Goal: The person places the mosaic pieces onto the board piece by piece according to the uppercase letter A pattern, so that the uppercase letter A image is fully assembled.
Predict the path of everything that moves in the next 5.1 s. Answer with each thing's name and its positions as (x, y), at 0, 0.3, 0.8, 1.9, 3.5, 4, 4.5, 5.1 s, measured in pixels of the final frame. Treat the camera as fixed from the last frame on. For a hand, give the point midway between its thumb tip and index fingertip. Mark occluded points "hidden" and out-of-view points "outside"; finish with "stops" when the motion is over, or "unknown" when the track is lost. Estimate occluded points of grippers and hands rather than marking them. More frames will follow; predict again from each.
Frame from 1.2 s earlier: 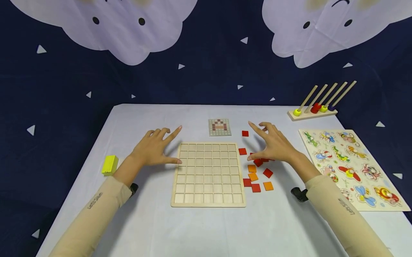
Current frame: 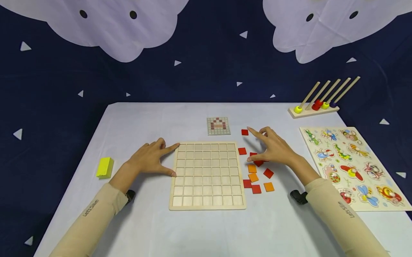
red square mosaic tile: (245, 132) (245, 132) (245, 132) (245, 133) (218, 143) (209, 145) (206, 146) (205, 146)
right hand: (248, 144) (247, 143) (247, 137) (246, 134) (219, 144) (209, 147) (206, 148) (206, 149)

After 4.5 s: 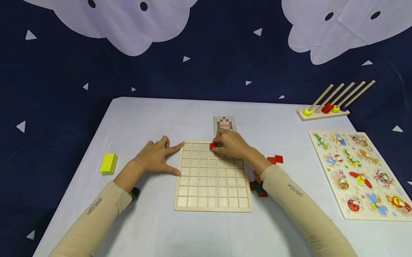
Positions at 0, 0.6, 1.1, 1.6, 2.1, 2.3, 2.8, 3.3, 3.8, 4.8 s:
red square mosaic tile: (249, 153) (249, 153) (249, 153) (249, 153) (249, 153) (249, 153) (250, 153) (241, 152) (225, 151) (205, 153)
right hand: (213, 148) (212, 149) (225, 144) (248, 148) (251, 154) (252, 154) (253, 154) (243, 154) (227, 153) (207, 155)

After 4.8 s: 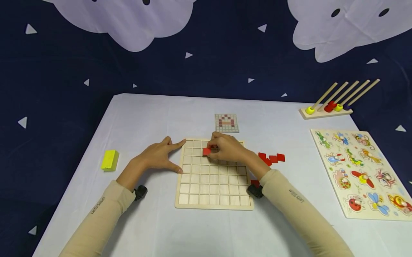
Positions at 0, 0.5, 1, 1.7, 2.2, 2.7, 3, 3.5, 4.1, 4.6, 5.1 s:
red square mosaic tile: (266, 164) (266, 164) (266, 164) (266, 164) (266, 164) (266, 164) (266, 164) (268, 165) (269, 165) (259, 160) (240, 158)
right hand: (209, 153) (208, 154) (207, 153) (207, 154) (231, 151) (260, 157) (266, 163) (270, 167) (270, 167) (261, 163) (242, 160)

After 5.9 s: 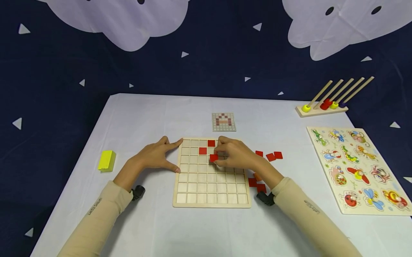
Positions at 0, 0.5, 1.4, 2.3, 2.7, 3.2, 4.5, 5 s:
red square mosaic tile: (214, 158) (206, 158) (195, 159) stops
right hand: (215, 160) (207, 160) (196, 161) (195, 162) (196, 161) (221, 155) (261, 158) (255, 156)

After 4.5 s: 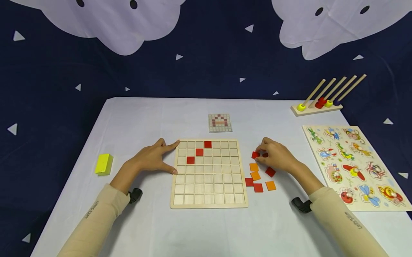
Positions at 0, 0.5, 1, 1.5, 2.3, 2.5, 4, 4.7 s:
red square mosaic tile: (256, 155) (250, 153) (235, 155) (221, 157) (201, 166) (197, 167) (190, 169) (190, 169)
right hand: (257, 157) (251, 156) (237, 157) (222, 159) (201, 168) (198, 169) (201, 169) (236, 169)

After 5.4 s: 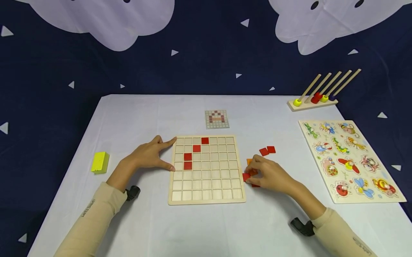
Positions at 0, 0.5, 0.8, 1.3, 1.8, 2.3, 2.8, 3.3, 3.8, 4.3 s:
red square mosaic tile: (247, 177) (247, 177) (248, 179) (243, 174) (227, 172) (217, 171) (202, 172) (192, 174) (188, 174) (186, 175)
right hand: (247, 179) (248, 180) (250, 181) (246, 177) (230, 175) (218, 174) (204, 175) (194, 178) (189, 177) (188, 179)

